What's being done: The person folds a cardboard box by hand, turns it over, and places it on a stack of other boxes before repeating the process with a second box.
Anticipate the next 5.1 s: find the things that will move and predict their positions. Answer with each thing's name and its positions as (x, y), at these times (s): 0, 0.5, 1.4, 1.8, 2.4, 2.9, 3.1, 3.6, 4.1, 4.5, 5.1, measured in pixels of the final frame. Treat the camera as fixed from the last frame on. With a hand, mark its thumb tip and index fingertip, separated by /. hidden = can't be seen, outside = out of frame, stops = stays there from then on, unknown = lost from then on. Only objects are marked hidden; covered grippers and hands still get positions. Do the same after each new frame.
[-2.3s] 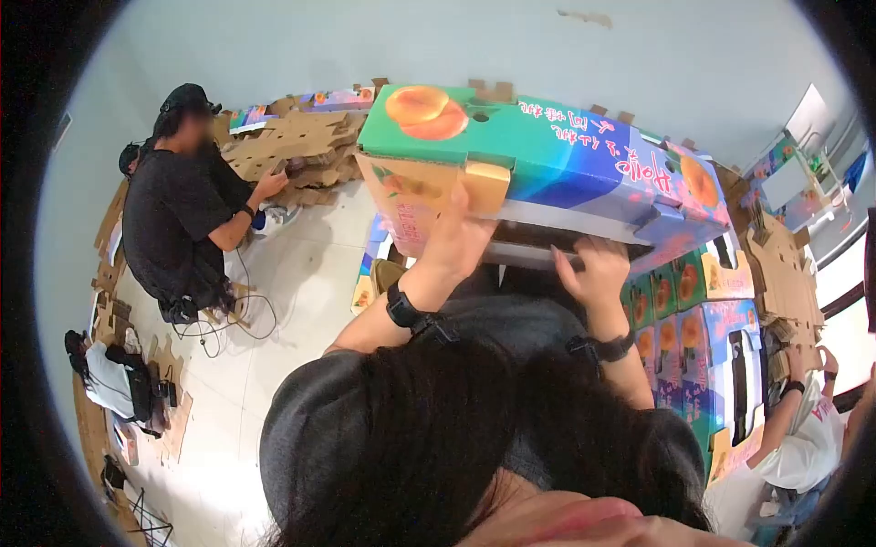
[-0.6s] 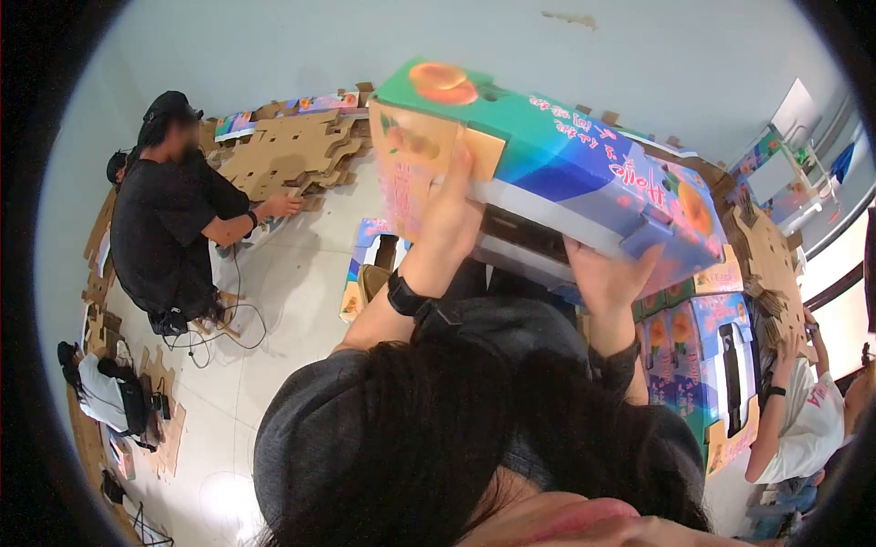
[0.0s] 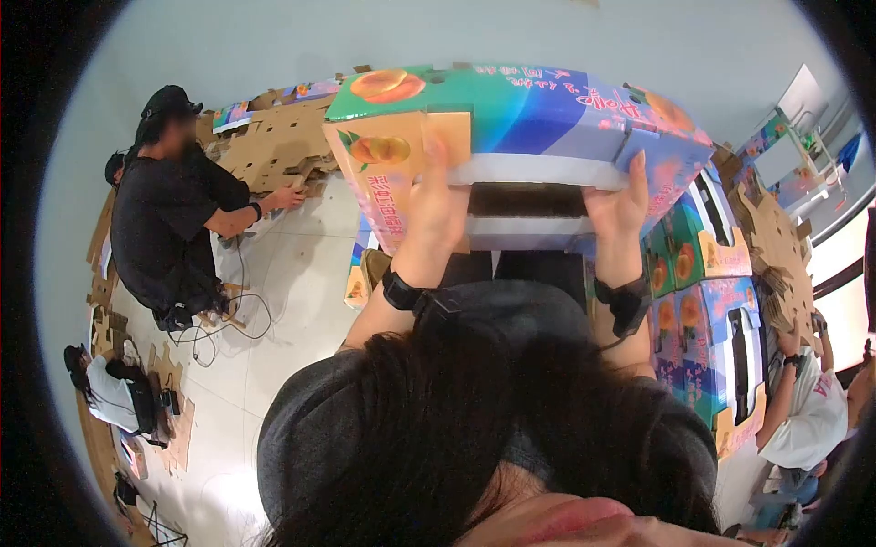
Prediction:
colorful peach-print cardboard box: (520, 161) (513, 162) (500, 133) (508, 136) (509, 137) (515, 139) (513, 131) (511, 129) (512, 157) (513, 174) (511, 172)
left hand: (420, 138)/(440, 113) (469, 165)/(504, 156) (512, 157)/(510, 140) (514, 173)/(513, 155) (515, 169)/(512, 157) (513, 183)/(515, 168) (514, 164)/(514, 153) (512, 146)/(510, 143) (519, 190)/(541, 149) (554, 230)/(566, 177) (575, 253)/(561, 176)
right hand: (640, 154)/(619, 127) (632, 127)/(612, 110) (573, 139)/(571, 112) (536, 173)/(556, 157) (539, 167)/(562, 167) (525, 209)/(553, 164) (526, 200)/(552, 149) (528, 214)/(540, 136) (539, 248)/(546, 177) (536, 250)/(546, 185) (571, 257)/(569, 182)

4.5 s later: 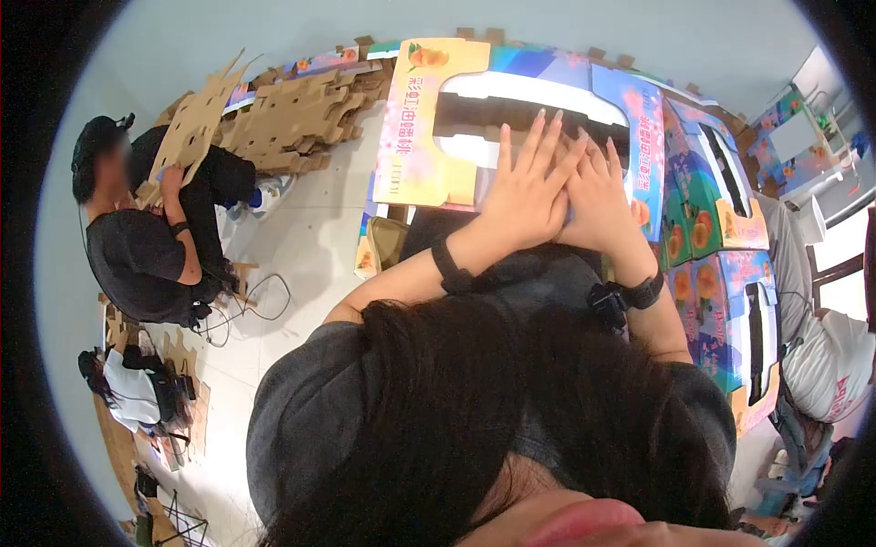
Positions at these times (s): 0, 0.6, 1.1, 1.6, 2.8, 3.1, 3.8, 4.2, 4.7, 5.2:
colorful peach-print cardboard box: (523, 134) (519, 133) (521, 130) (553, 122) (558, 123) (551, 130) (537, 136) (534, 140) (541, 150) (539, 151)
left hand: (568, 193)/(579, 137) (590, 217)/(574, 136) (584, 204)/(561, 125) (532, 130)/(554, 88) (481, 220)/(516, 166) (521, 234)/(525, 152) (510, 259)/(541, 159) (442, 240)/(495, 152) (429, 237)/(483, 158) (430, 240)/(482, 157)
right hand: (550, 214)/(558, 145) (586, 222)/(582, 142) (672, 235)/(648, 183) (607, 241)/(609, 174) (586, 272)/(607, 175) (577, 291)/(588, 189) (598, 229)/(597, 149) (609, 225)/(614, 147) (608, 257)/(609, 161) (595, 253)/(590, 163)

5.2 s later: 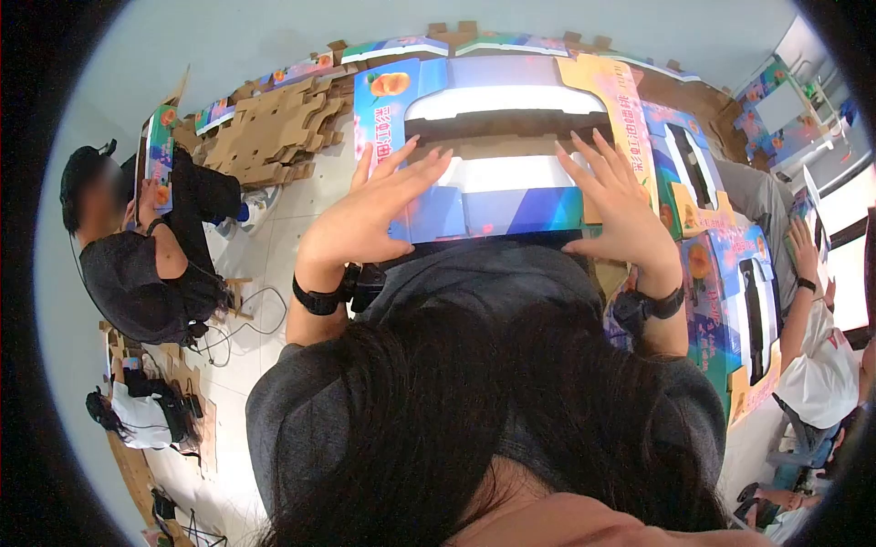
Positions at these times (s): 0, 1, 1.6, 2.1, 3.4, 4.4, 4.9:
colorful peach-print cardboard box: (501, 145) (501, 139) (683, 74) (704, 146) (708, 166) stops
left hand: (402, 245)/(445, 156) (450, 241)/(445, 146) (412, 183)/(369, 115) (383, 171)/(383, 143) (373, 247)/(366, 252) (412, 263)/(387, 243) (389, 252)/(376, 264)
right hand: (574, 243)/(560, 150) (551, 224)/(544, 147) (651, 106)/(690, 77) (689, 162)/(720, 142) (581, 180)/(575, 153) (565, 215)/(560, 200) (561, 210)/(557, 200)

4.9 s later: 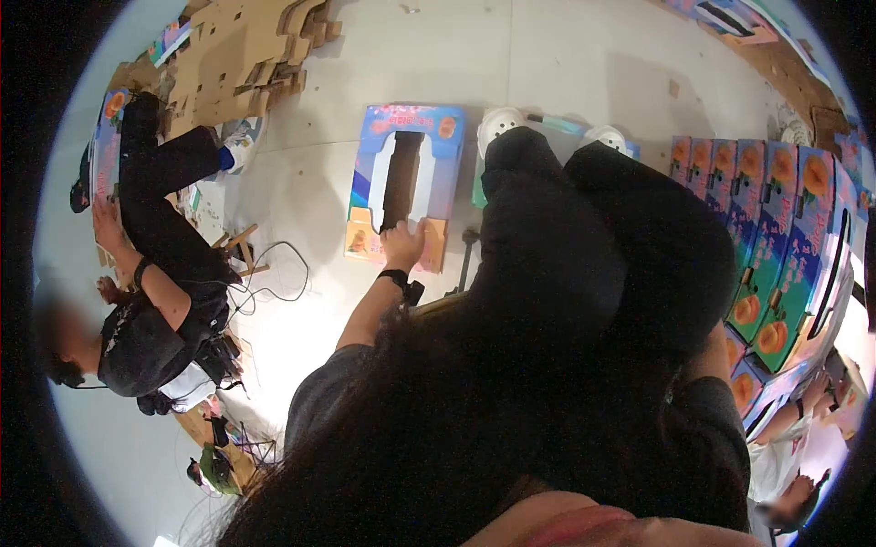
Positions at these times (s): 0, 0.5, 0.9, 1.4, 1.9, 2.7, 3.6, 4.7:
colorful peach-print cardboard box: (405, 183) (352, 137) (536, 2) (784, 337) (792, 283) (786, 312) (722, 437) (712, 375)
left hand: (424, 223)/(407, 231) (354, 197)/(344, 200) (308, 258)/(289, 270) (631, 449)/(606, 472) (708, 423)/(689, 408) outside/(645, 533) outside unknown
right hand: (653, 222)/(652, 201) (747, 190)/(750, 179) (738, 460)/(740, 489) (736, 412)/(756, 426) (783, 392)/(775, 379) (741, 421)/(737, 412) (767, 503)/(784, 496) (750, 514)/(780, 500)

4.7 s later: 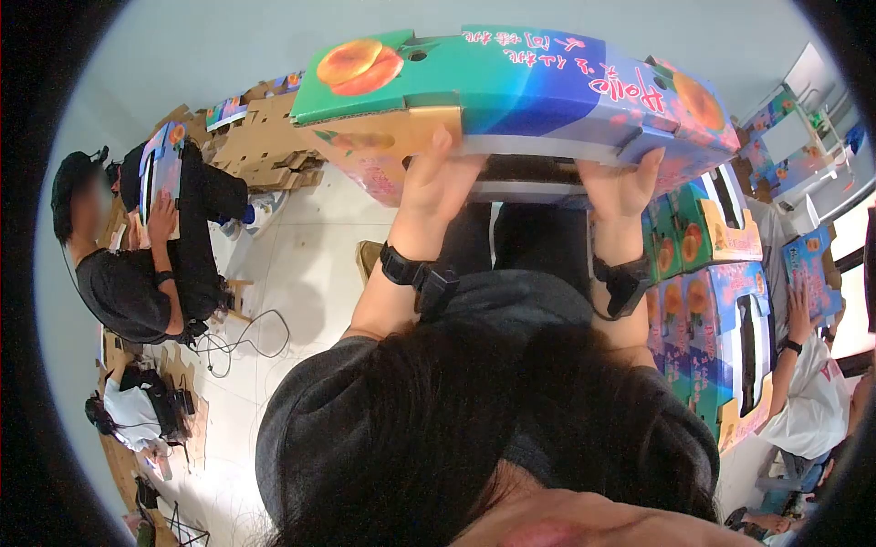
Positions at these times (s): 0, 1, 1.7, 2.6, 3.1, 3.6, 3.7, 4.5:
colorful peach-print cardboard box: (517, 120) (510, 117) (502, 119) (513, 90) (601, 129) (601, 131) (600, 131) (579, 89)
right hand: (659, 153)/(629, 106) (663, 146)/(619, 99) (679, 135)/(614, 104) (690, 149)/(658, 85) (625, 155)/(609, 125) (583, 170)/(605, 130) (571, 173)/(594, 131) (535, 165)/(572, 112)

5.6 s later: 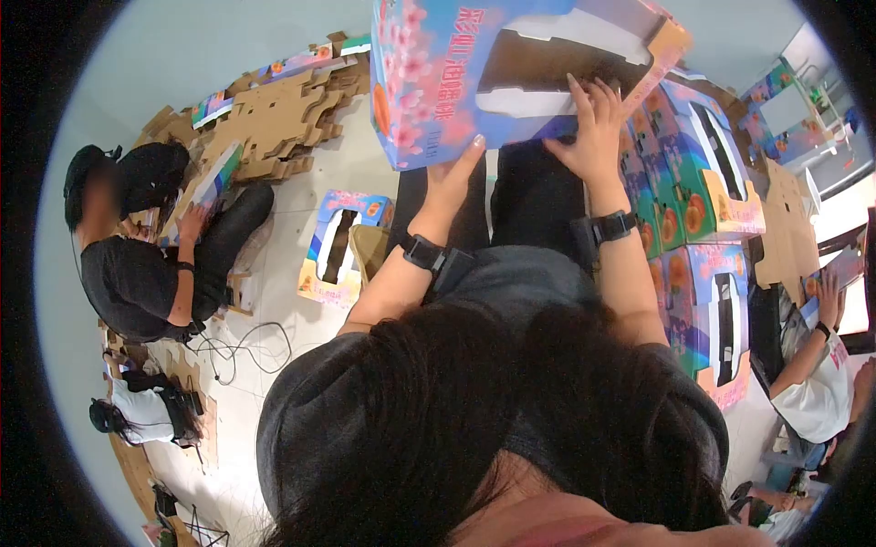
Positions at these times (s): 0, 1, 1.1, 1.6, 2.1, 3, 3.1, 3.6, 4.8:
colorful peach-print cardboard box: (527, 71) (773, 336) (762, 352) (738, 323) (734, 314) stops
colorful peach-print cardboard box: (342, 246) (342, 246) (342, 246) (342, 246) (342, 246) (342, 246) (342, 246) (347, 246) (450, 59)
left hand: (478, 141)/(462, 117) (458, 135)/(462, 104) (457, 135)/(458, 103) (473, 141)/(471, 107) (345, 118)/(381, 112) (362, 258)/(349, 254) (371, 261)/(351, 249) (376, 262)/(345, 257) (477, 119)/(478, 39)
right hand: (547, 136)/(570, 74) (747, 392)/(791, 366) (739, 395)/(782, 370) (723, 370)/(755, 351) (737, 275)/(759, 238) (575, 174)/(591, 159) (567, 162)/(581, 148) (564, 154)/(576, 143) (572, 121)/(582, 119)

